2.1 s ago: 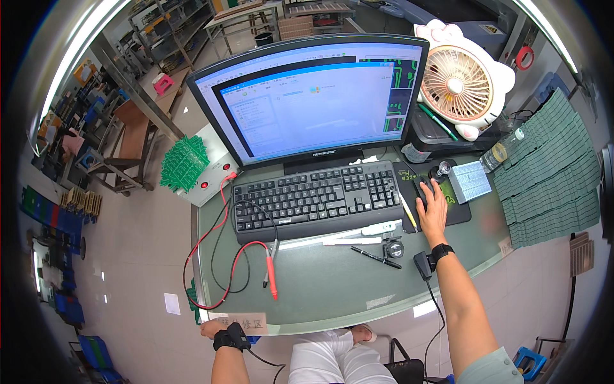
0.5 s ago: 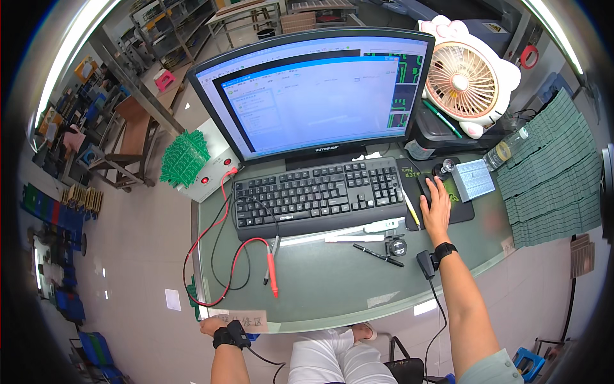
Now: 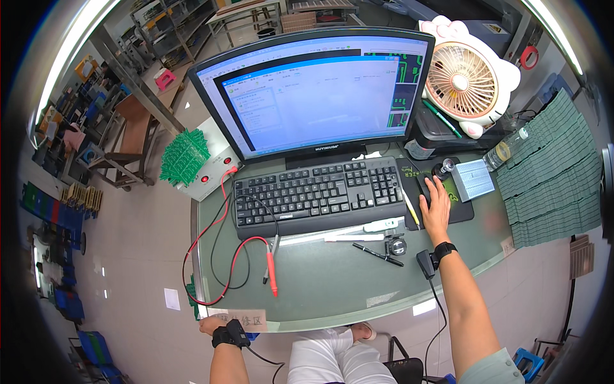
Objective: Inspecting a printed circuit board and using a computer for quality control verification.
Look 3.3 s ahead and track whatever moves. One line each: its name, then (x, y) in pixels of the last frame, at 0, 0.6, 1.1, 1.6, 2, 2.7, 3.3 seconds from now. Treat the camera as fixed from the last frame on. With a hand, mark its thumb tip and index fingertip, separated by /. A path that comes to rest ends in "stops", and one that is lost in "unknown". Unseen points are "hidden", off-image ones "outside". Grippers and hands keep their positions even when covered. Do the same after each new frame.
black computer mouse: (429, 187) (425, 186) (416, 186) (422, 186) (427, 187) (430, 185) (432, 185)

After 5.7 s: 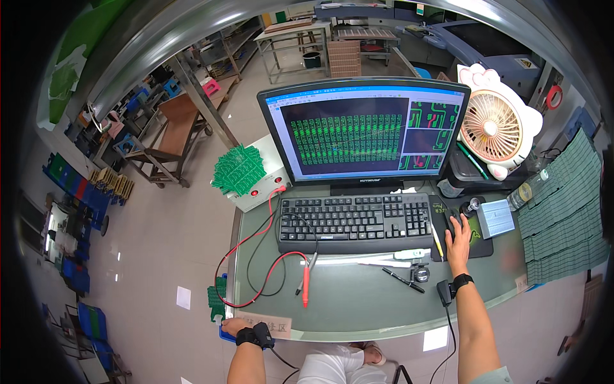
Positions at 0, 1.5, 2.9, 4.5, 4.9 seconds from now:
left hand: (221, 321)/(228, 324) (225, 315)/(223, 322) (226, 318)/(220, 322) (235, 322)/(230, 322) (239, 319)/(232, 320)

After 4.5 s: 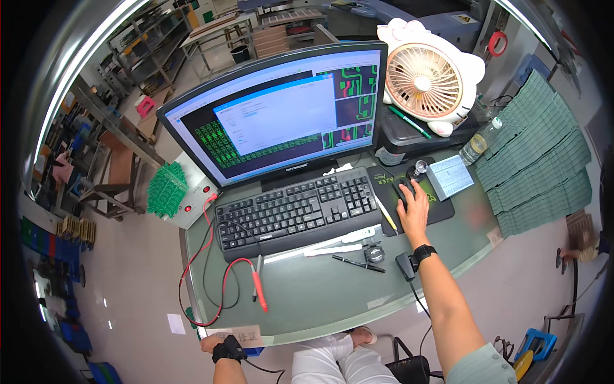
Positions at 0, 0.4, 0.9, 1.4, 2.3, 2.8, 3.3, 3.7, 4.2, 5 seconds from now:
left hand: (216, 339)/(211, 340) (221, 335)/(215, 338) (217, 336)/(212, 338) (212, 337)/(210, 340) (217, 334)/(221, 329) (256, 381)/(262, 379) (281, 335)/(285, 322) (271, 333)/(280, 326) outside (218, 321)/(207, 319)

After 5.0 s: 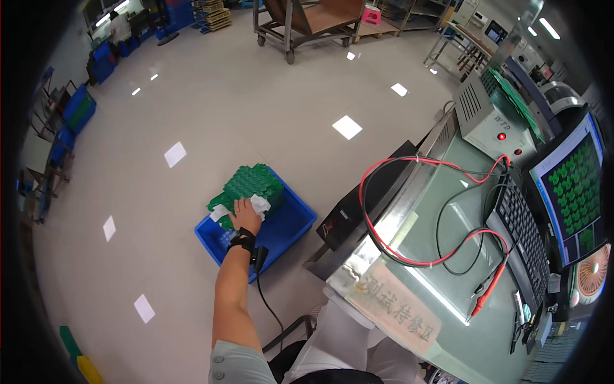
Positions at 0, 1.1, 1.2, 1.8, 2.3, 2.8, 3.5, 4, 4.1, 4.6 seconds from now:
green circuit board panel with white tag: (249, 186) (252, 187) (251, 188) (207, 208) (410, 345) (563, 320) (560, 304) (552, 295) stops
slim pale yellow pen-like tool: (536, 320) (536, 320) (536, 320) (536, 320) (536, 320) (524, 304) (551, 326) (547, 325) (542, 317) (536, 298)
left hand: (259, 217)/(251, 201) (249, 210)/(242, 211) (250, 208)/(245, 209) (235, 234)/(236, 221) (389, 348)/(398, 316) (530, 342)/(537, 323) (526, 326)/(527, 316) (523, 309)/(524, 305) stops
right hand: outside outside outside outside (545, 340)/(543, 335) (521, 312)/(526, 305) (553, 314)/(550, 314) (558, 300)/(554, 295) (552, 295)/(549, 292) (544, 280)/(544, 279)

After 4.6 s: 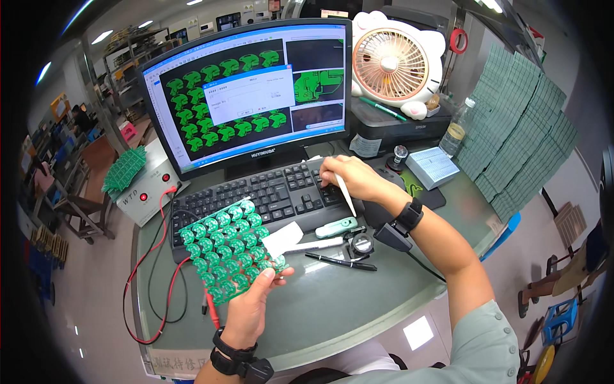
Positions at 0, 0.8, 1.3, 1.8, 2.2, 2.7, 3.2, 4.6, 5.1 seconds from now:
green circuit board panel with white tag: (231, 251) (233, 252) (240, 252) (245, 252) (244, 251) (213, 244) (156, 249) (260, 281) (265, 268)
slim pale yellow pen-like tool: (345, 194) (339, 193) (362, 186) (384, 197) (387, 197) (343, 264) (275, 267) (339, 252) (346, 246)
left hand: (269, 271)/(273, 259) (274, 272)/(278, 258) (279, 272)/(284, 256) (282, 272)/(288, 258) (284, 274)/(287, 259) (253, 260)/(258, 248) (184, 247)/(186, 242) (295, 307)/(303, 298) (296, 301)/(302, 290)
right hand: (325, 177)/(326, 176) (320, 183)/(322, 182) (347, 171)/(352, 174) (363, 181)/(363, 183) (367, 181)/(366, 182) (317, 246)/(312, 232) (266, 254)/(255, 244) (295, 238)/(301, 234) (301, 231)/(308, 224)

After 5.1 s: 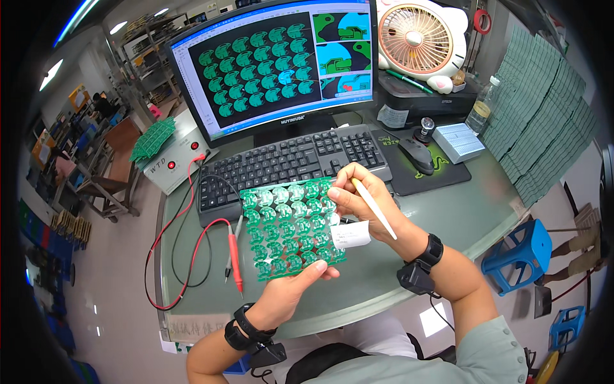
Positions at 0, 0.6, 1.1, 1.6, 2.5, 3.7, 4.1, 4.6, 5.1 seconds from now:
green circuit board panel with white tag: (293, 228) (303, 228) (300, 221) (304, 223) (303, 222) (298, 214) (301, 221) (303, 219) (309, 222)
slim pale yellow pen-like tool: (374, 208) (377, 210) (433, 156) (416, 170) (415, 170) (418, 164) (420, 168) (422, 165) (412, 171)
left hand: (321, 263)/(328, 252) (295, 259)/(310, 241) (296, 253)/(308, 234) (299, 254)/(312, 236) (300, 251)/(314, 239) (297, 250)/(310, 232) (302, 257)/(312, 239) (309, 262)/(313, 238) (313, 258)/(322, 247)
right hand: (330, 191)/(337, 185) (336, 190)/(343, 184) (417, 134)/(416, 131) (411, 164)/(414, 146) (409, 162)/(413, 146) (410, 157)/(414, 137) (411, 160)/(415, 141) (412, 155)/(418, 137) (402, 160)/(405, 145)

